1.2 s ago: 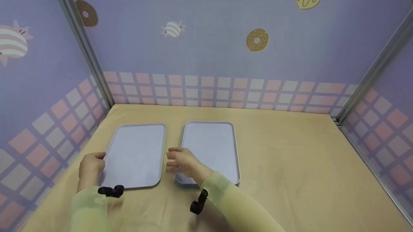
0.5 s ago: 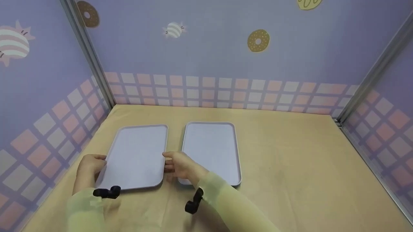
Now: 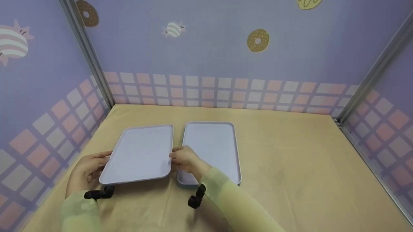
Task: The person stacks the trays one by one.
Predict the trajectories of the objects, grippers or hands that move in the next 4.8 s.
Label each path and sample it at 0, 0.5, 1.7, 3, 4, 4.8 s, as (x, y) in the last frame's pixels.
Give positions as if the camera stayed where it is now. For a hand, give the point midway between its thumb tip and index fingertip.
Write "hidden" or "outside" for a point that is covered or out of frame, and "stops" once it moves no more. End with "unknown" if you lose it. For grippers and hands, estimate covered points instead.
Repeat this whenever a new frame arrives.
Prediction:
lavender rectangular tray: (141, 153) (141, 153) (155, 144) (205, 142) (209, 150) hidden
left hand: (110, 153) (114, 154) (124, 143) (174, 139) (179, 147) unknown
right hand: (168, 150) (169, 150) (184, 144) (234, 148) (237, 155) unknown

